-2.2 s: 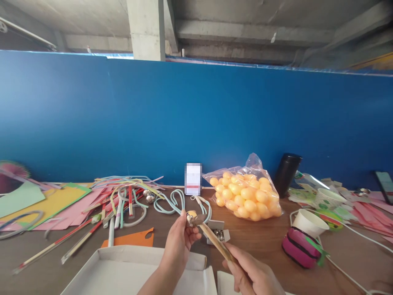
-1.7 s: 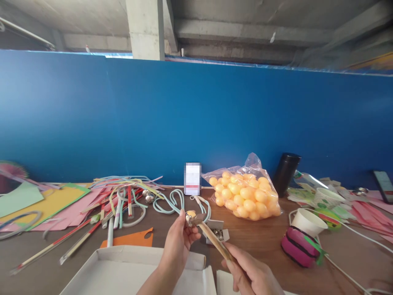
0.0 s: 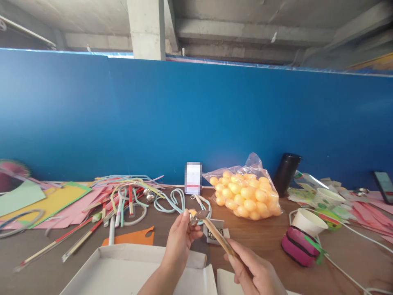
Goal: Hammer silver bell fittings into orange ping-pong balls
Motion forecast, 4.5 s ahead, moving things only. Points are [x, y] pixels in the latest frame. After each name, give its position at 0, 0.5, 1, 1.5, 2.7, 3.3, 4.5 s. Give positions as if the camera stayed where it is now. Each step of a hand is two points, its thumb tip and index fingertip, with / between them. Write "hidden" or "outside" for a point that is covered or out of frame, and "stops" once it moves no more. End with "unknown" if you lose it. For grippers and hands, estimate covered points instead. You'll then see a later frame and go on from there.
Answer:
wooden-handled hammer: [226, 247] [225, 249] [226, 248] [223, 251] [276, 270] [271, 271] [271, 271]
orange ping-pong ball with silver studs: [192, 216] [194, 216] [193, 216] [193, 216] [196, 219] [197, 221] [199, 222]
left hand: [190, 211]/[194, 212] [191, 212]/[193, 207] [190, 212]/[193, 207] [189, 212]/[192, 208] [194, 214]/[194, 209] [195, 214]/[197, 211] [199, 217]/[201, 213]
right hand: [234, 259]/[225, 240] [233, 260]/[224, 241] [234, 261]/[225, 240] [232, 261]/[223, 241] [234, 239]/[227, 234] [219, 230]/[216, 232] [217, 228]/[214, 232]

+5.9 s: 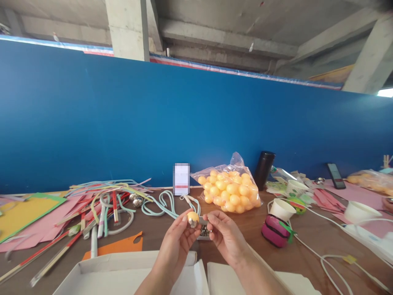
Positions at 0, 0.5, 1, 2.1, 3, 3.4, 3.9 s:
left hand: [189, 216]/[192, 209] [190, 217]/[195, 211] [192, 218]/[194, 210] [194, 218]/[196, 210] [202, 227]/[196, 214] [198, 220]/[196, 212] [199, 222]/[199, 214]
right hand: [209, 214]/[208, 218] [203, 221]/[201, 221] [208, 219]/[208, 220] [209, 216]/[207, 217] [206, 220]/[205, 221] stops

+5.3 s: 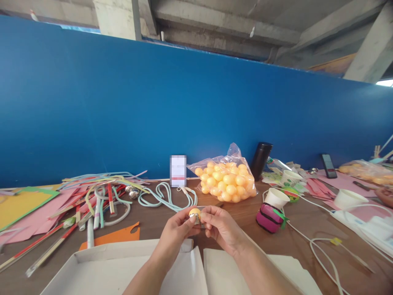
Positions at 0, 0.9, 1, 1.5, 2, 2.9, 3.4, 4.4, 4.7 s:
right hand: [201, 213]/[204, 218] [201, 213]/[203, 218] [201, 214]/[203, 218] [200, 216]/[201, 215] [202, 213]/[202, 213] [189, 189]/[182, 187] [184, 186]/[180, 186] [205, 204]/[200, 200] unknown

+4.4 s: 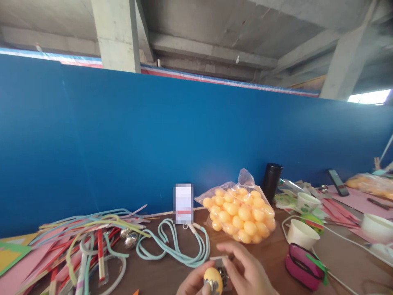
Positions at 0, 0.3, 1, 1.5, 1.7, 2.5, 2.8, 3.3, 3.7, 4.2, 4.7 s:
orange ping-pong ball with silver studs: hidden hidden [212, 277] [219, 285] [219, 290] [218, 291] [219, 290] [221, 290] [235, 273] [230, 283] [224, 282]

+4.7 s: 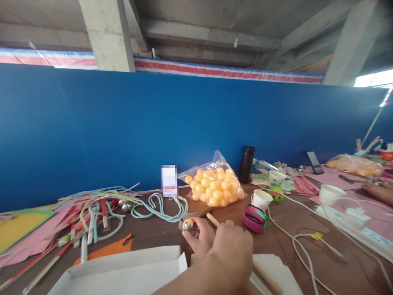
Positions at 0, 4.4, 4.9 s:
orange ping-pong ball with silver studs: [189, 225] [204, 209] [204, 209]
right hand: [188, 234]/[188, 224] [201, 215]/[204, 204] [201, 215]/[204, 204]

